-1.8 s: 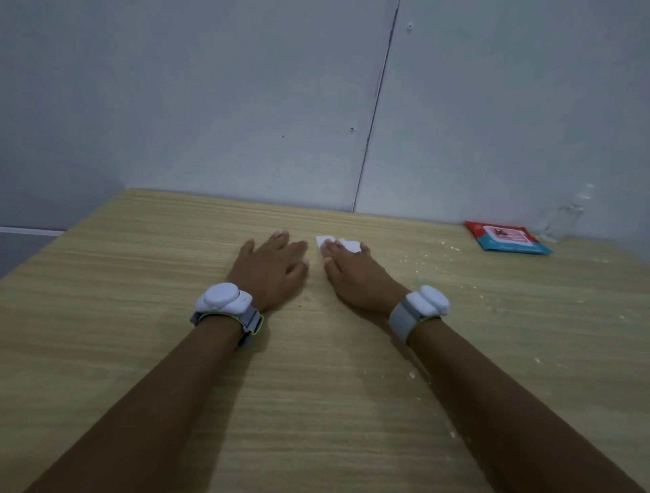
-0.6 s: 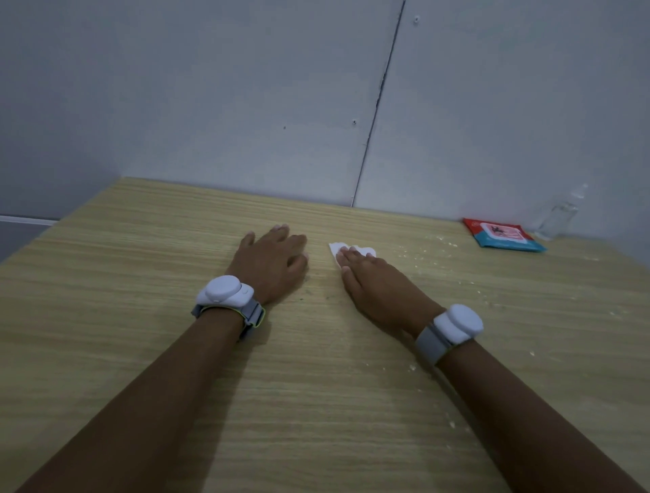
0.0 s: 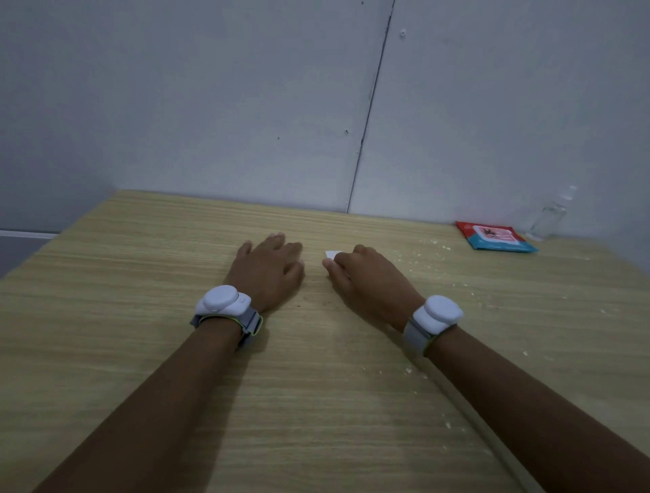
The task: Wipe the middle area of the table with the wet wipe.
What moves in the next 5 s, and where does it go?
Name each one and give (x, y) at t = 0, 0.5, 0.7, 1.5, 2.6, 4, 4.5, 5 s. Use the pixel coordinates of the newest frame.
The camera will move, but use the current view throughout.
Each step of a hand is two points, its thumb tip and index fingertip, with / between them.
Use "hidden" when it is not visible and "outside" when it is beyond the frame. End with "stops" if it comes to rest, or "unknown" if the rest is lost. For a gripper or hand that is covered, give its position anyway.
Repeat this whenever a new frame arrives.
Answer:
white wet wipe: (334, 255) (348, 262) (355, 263) (364, 288) (355, 362) (364, 360) (405, 352) (386, 382)
left hand: (298, 260)/(299, 242) (299, 261)/(299, 242) (297, 260)/(298, 242) (297, 267)/(298, 249) (301, 284)/(302, 264) stops
right hand: (329, 260)/(344, 278) (323, 293)/(336, 263) (339, 286)/(345, 262) (366, 310)/(350, 288) (386, 379)/(350, 366) (382, 406)/(352, 361) (426, 388)/(397, 351) (413, 426)/(372, 390)

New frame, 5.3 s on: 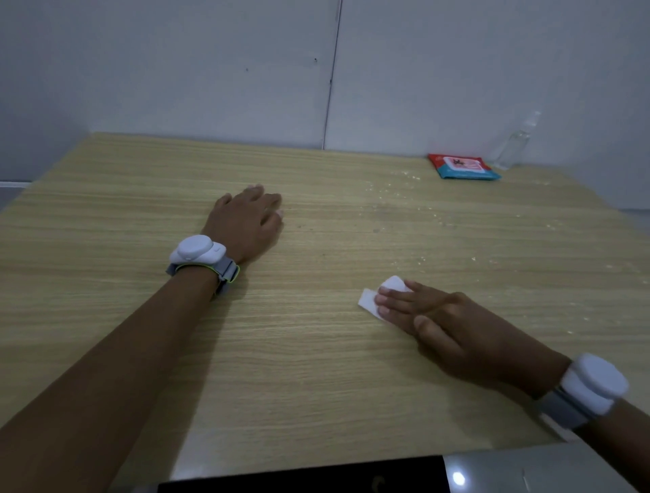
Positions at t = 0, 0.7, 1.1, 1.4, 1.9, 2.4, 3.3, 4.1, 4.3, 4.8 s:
white wet wipe: (384, 297) (365, 288) (380, 304) (388, 260) (375, 255) (385, 243) (363, 222) (367, 202) (360, 215) (360, 215)
left hand: (277, 212)/(276, 195) (285, 215)/(272, 203) (315, 221)/(314, 204) (317, 222)/(316, 204) (316, 223)/(316, 206) (316, 222)/(316, 205) (314, 223)/(314, 206) (314, 220)/(308, 195) (317, 219)/(310, 192) (309, 212)/(310, 191)
right hand: (415, 317)/(376, 303) (389, 319)/(357, 297) (406, 328)/(369, 314) (390, 285)/(373, 261) (377, 276)/(362, 252) (381, 264)/(377, 250) (355, 244)/(357, 235) (359, 222)/(358, 215) (361, 228)/(356, 219) (367, 231)/(356, 218)

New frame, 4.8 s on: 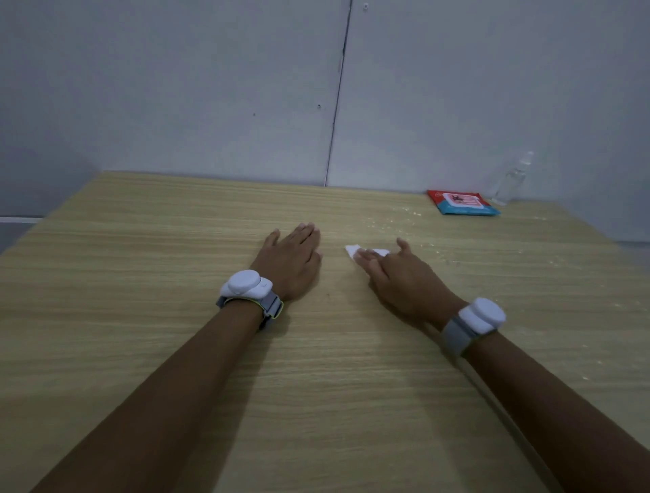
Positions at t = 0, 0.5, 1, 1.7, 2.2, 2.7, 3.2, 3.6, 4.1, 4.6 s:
white wet wipe: (366, 252) (363, 248) (364, 261) (369, 249) (384, 233) (370, 233) (367, 227) (375, 227) (368, 222) (378, 224)
left hand: (315, 249)/(315, 228) (311, 247)/(311, 229) (321, 249)/(324, 250) (356, 247)/(358, 246) (329, 231)/(345, 223) (334, 229)/(338, 222) (332, 230)/(333, 222) (332, 231)/(333, 222) (333, 229)/(334, 217) (333, 227)/(328, 206)
right hand: (373, 269)/(361, 255) (369, 262)/(353, 248) (394, 249)/(384, 242) (379, 245)/(374, 237) (387, 229)/(384, 229) (354, 249)/(355, 233) (359, 246)/(368, 227) (362, 243)/(371, 232) (357, 238)/(361, 225) (374, 240)/(373, 238)

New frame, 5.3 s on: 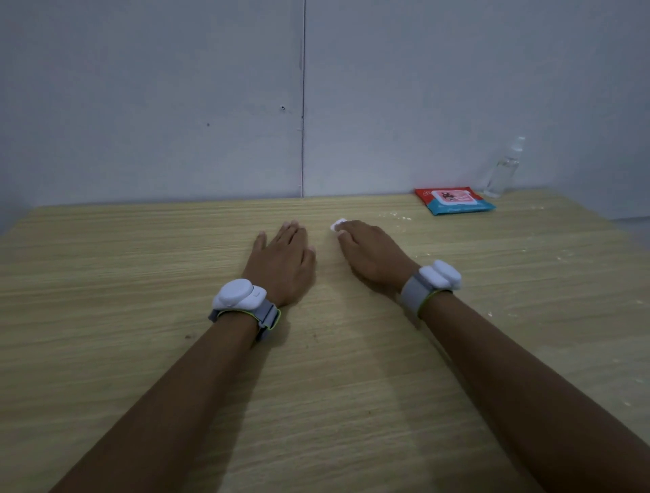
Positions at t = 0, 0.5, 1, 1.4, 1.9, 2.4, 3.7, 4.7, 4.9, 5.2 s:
white wet wipe: (339, 226) (336, 243) (341, 251) (353, 234) (348, 231) (352, 212) (336, 217) (370, 246) (381, 253) (405, 245)
left hand: (307, 245)/(302, 225) (298, 249)/(297, 234) (301, 249)/(299, 232) (302, 248)/(300, 234) (301, 243)/(302, 231) (301, 232)/(300, 220) (311, 225)/(305, 206) (318, 235)/(312, 219) (333, 242)/(312, 228) (334, 246)/(326, 235)
right hand: (343, 233)/(335, 233) (347, 257)/(334, 243) (351, 244)/(352, 256) (366, 243)/(351, 229) (357, 232)/(356, 245) (355, 216)/(360, 227) (351, 223)/(337, 214) (389, 253)/(368, 241) (395, 264)/(374, 249) (410, 261)/(403, 240)

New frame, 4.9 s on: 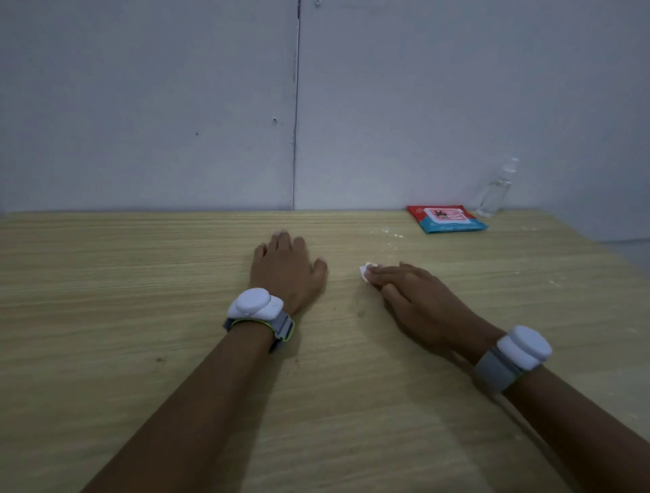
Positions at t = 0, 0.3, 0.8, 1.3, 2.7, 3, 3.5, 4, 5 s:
white wet wipe: (369, 271) (394, 264) (390, 250) (339, 248) (392, 245) (405, 239) (397, 235) (385, 236) (382, 225)
left hand: (320, 258)/(300, 242) (321, 262)/(313, 250) (320, 261)/(315, 247) (320, 261)/(314, 245) (321, 261)/(316, 239) (328, 258)/(322, 253) (332, 249)/(329, 235) (332, 244)/(329, 228) (333, 244)/(330, 228)
right hand: (382, 284)/(362, 268) (399, 281)/(392, 258) (392, 257)/(390, 265) (348, 256)/(338, 247) (389, 260)/(389, 253) (404, 252)/(407, 253) (402, 240)/(398, 240) (390, 241)/(383, 234) (387, 226)/(383, 227)

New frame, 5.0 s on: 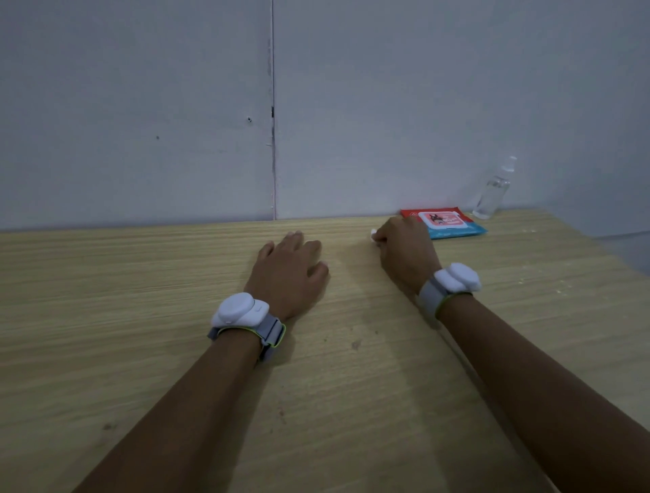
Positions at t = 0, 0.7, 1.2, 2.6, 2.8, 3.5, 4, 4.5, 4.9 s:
white wet wipe: (375, 235) (361, 224) (348, 237) (366, 218) (322, 232) (387, 245) (425, 269) (429, 284) (437, 303)
left hand: (322, 260)/(318, 241) (321, 261)/(317, 241) (322, 260)/(317, 233) (325, 259)/(319, 233) (325, 260)/(319, 234) (326, 263)/(327, 241) (320, 269)/(323, 254) (320, 275)/(318, 261) (318, 293)/(315, 274)
right hand: (380, 237)/(376, 237) (362, 242)/(360, 236) (356, 244)/(347, 236) (368, 223)/(374, 243) (331, 234)/(333, 245) (392, 248)/(406, 270) (436, 274)/(422, 271) (440, 288)/(428, 284) (443, 299)/(434, 300)

